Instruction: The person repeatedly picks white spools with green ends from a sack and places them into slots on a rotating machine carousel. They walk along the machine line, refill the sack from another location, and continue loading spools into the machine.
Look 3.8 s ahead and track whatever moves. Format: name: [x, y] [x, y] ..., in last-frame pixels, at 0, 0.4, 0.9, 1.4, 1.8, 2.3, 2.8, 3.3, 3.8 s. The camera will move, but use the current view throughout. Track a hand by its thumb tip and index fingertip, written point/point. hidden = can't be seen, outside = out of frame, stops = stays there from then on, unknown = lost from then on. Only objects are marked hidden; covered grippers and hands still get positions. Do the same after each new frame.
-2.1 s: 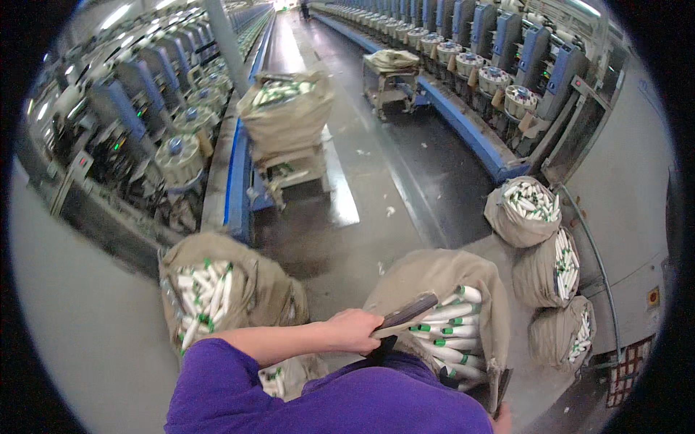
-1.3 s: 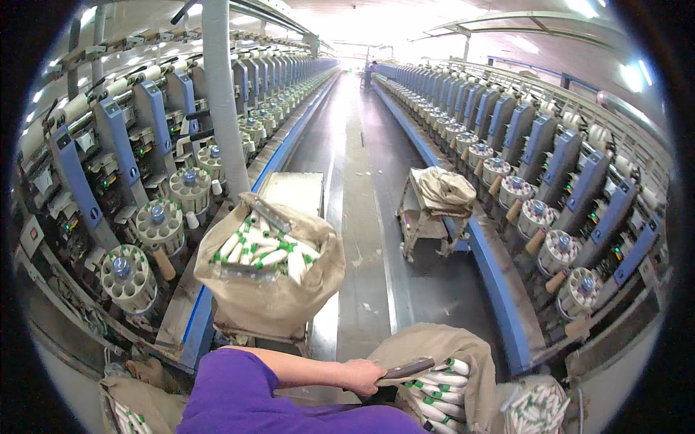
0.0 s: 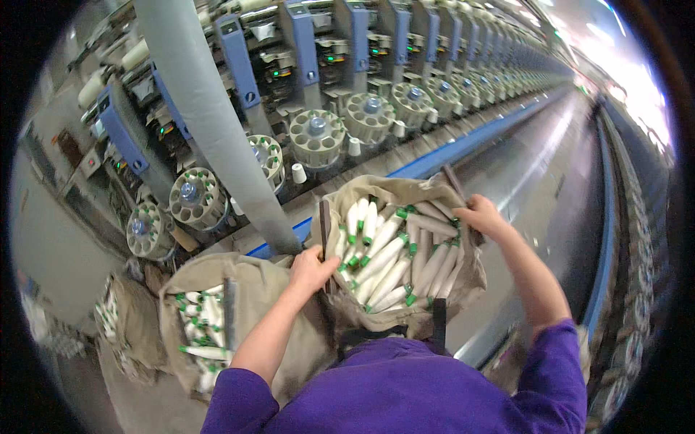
beige canvas sack of spools: [396, 255] [395, 212] [411, 209] [421, 193] stops
beige canvas sack of spools: [239, 323] [239, 323] [239, 323] [226, 332] [225, 330] [220, 334] [212, 329] stops
bunch of white spools with green ends: hidden hidden hidden hidden hidden [156, 332] [199, 308] [129, 323] [119, 322]
left hand: [335, 263]/[322, 260] [398, 228]/[379, 217] [304, 324]/[296, 318] [199, 337]/[202, 348] [177, 314]/[174, 312] [163, 325]/[159, 322] [197, 317]/[199, 308] [122, 304]/[130, 301] [108, 297]/[115, 294]
right hand: [459, 214]/[469, 211] [419, 181]/[426, 177] [432, 148]/[433, 147] [225, 322]/[224, 315] [226, 328]/[233, 324] [225, 314]/[233, 315] [207, 324]/[199, 314] [156, 321]/[163, 321] [125, 322]/[133, 327]

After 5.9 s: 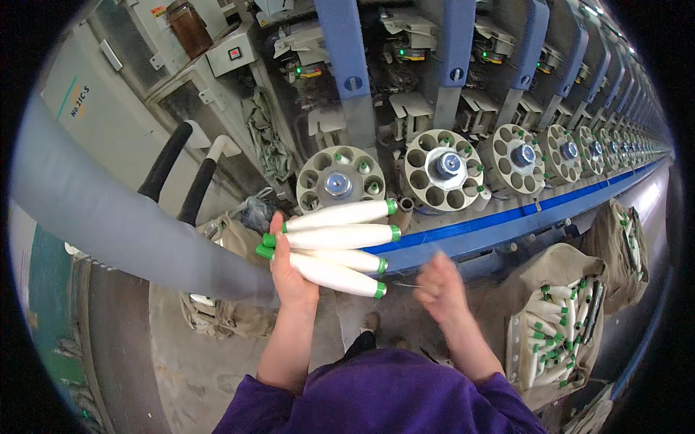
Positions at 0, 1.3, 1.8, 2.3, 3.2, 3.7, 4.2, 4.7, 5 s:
bunch of white spools with green ends: [335, 247] [460, 294] [371, 311] [275, 225] [324, 208] stops
left hand: [281, 236]/[282, 215] [414, 282]/[426, 232] [276, 323]/[282, 273] [270, 214]/[258, 201] [325, 182]/[335, 203] [307, 219]/[307, 215] [432, 234]/[433, 234] [534, 325]/[535, 321] [548, 315]/[552, 306]
right hand: [440, 251]/[435, 263] [483, 328]/[476, 328] [517, 307]/[509, 289] [345, 259]/[345, 256] [331, 160]/[329, 167] [345, 173]/[348, 170] [444, 294]/[445, 286] [532, 357]/[545, 349] [528, 360]/[533, 359]

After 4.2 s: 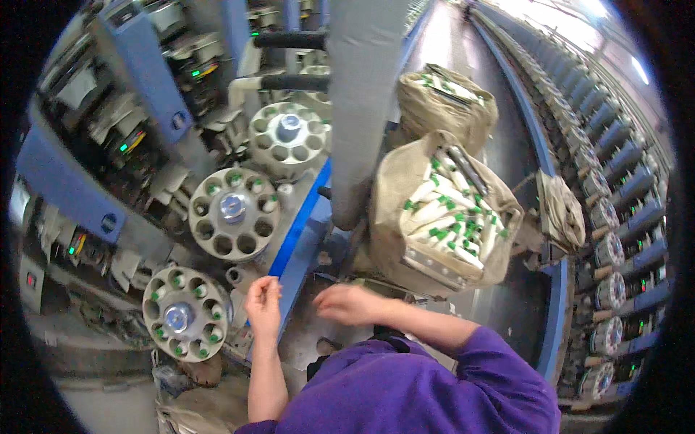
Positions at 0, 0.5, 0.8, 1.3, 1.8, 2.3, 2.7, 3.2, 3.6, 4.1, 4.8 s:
beige canvas sack of spools: [445, 215] [446, 212] [443, 214] [444, 161] stops
bunch of white spools with green ends: hidden hidden [436, 229] [427, 205] [435, 232] [304, 229] [256, 223] [253, 238] [255, 238] [236, 254] [231, 268]
left hand: [273, 283]/[274, 281] [427, 240]/[424, 235] [430, 222]/[425, 213] [435, 206]/[426, 199] [418, 196]/[424, 194] [242, 224]/[253, 210] [199, 224]/[203, 211] [214, 258]/[205, 247] [227, 268]/[210, 262] [206, 286]/[192, 279] [198, 301]/[189, 291]
right hand: [332, 309]/[326, 302] [452, 258]/[456, 242] [451, 262]/[455, 255] [485, 211]/[490, 212] [434, 201]/[420, 203] [410, 208]/[420, 224] [324, 203]/[304, 204] [326, 191]/[328, 198] [323, 233]/[316, 237] [294, 231]/[299, 241] [270, 218]/[281, 226]

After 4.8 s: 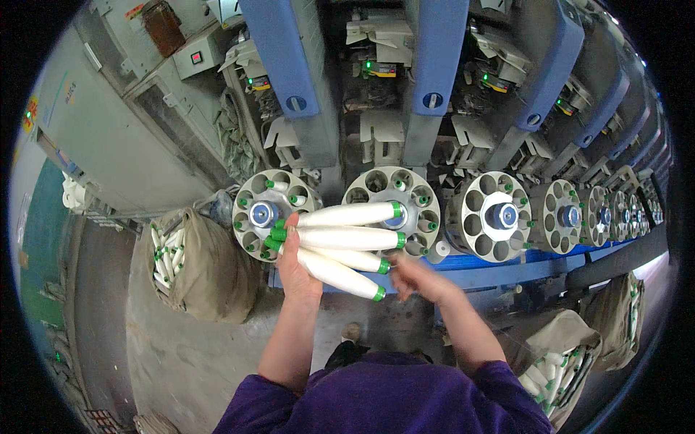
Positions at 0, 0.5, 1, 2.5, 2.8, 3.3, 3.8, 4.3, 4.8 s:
beige canvas sack of spools: [554, 367] [554, 367] [554, 367] [554, 367] [554, 367] [554, 383] [567, 375] stops
bunch of white spools with green ends: [339, 245] [332, 246] [365, 225] [385, 243] stops
bunch of white spools with green ends: hidden hidden hidden hidden hidden [548, 382] [600, 303] [580, 387] [558, 380]
left hand: [286, 231]/[293, 215] [302, 228]/[302, 214] [379, 226]/[372, 215] [527, 339]/[534, 331] [555, 381]/[557, 379] [545, 391]/[552, 391] [609, 304]/[605, 303] [578, 398]/[581, 383] [554, 388]/[558, 373]
right hand: [412, 255]/[411, 268] [429, 236]/[424, 247] [382, 247]/[382, 254] [487, 391]/[490, 383] [546, 431]/[547, 430] [566, 395]/[573, 393] [576, 390]/[583, 386] [596, 383]/[600, 383] [574, 376]/[577, 378]

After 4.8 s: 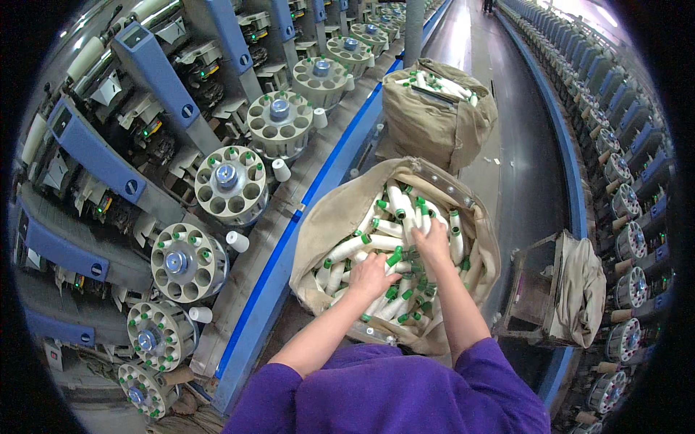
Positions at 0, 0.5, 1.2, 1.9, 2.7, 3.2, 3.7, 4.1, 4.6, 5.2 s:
bunch of white spools with green ends: [391, 266] [371, 277] [270, 335] [163, 302] [168, 303] [165, 307] [167, 327] [166, 316] [178, 288] [177, 292]
left hand: [395, 276]/[383, 261] [379, 266]/[370, 259] [241, 309]/[246, 307] [127, 307]/[128, 297] [133, 324]/[131, 316] [131, 330]/[128, 323] [138, 345]/[137, 340] [143, 321]/[140, 321] [196, 265]/[196, 269] [127, 282]/[140, 289]
right hand: [416, 233]/[431, 223] [419, 254]/[432, 240] [286, 329]/[292, 337] [180, 235]/[183, 243] [217, 263]/[222, 271] [185, 276]/[194, 281] [187, 226]/[190, 231] [186, 256]/[193, 262] [157, 265]/[164, 271] [160, 275]/[167, 279]

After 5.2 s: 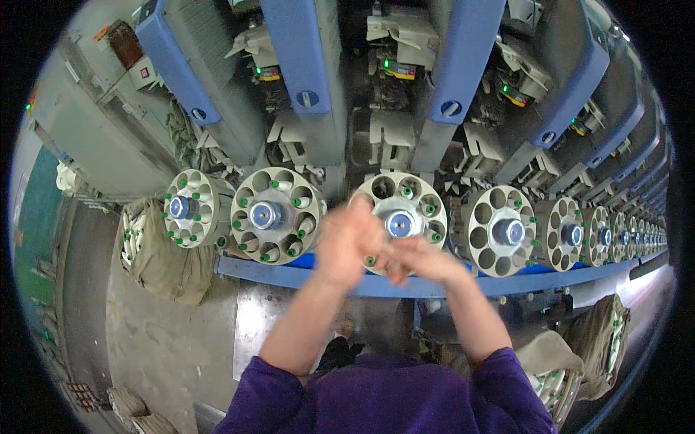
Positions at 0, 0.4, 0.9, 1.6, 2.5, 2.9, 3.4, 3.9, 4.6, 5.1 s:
white spool with green ends: hidden [419, 229] [403, 252] [402, 288] [395, 268] [395, 268] [395, 268] [395, 268] hidden hidden
white spool with green ends: hidden [364, 209] [364, 209] [364, 209] [362, 208] [348, 217] [352, 216] [361, 207] hidden hidden
left hand: [361, 205]/[366, 236] [359, 260]/[359, 247] [409, 236]/[406, 230] [402, 297]/[412, 280] [362, 213]/[367, 198] [329, 234]/[325, 227] [335, 236]/[331, 230] [355, 284]/[357, 278] [504, 379]/[506, 376] [497, 396]/[503, 391]
right hand: [391, 238]/[385, 240] [414, 204]/[415, 197] [435, 257]/[434, 244] [388, 313]/[407, 277] [397, 275]/[411, 259] [372, 243]/[364, 248] [356, 225]/[345, 244] [412, 228]/[419, 232] [514, 433]/[512, 433] [492, 418]/[495, 418]

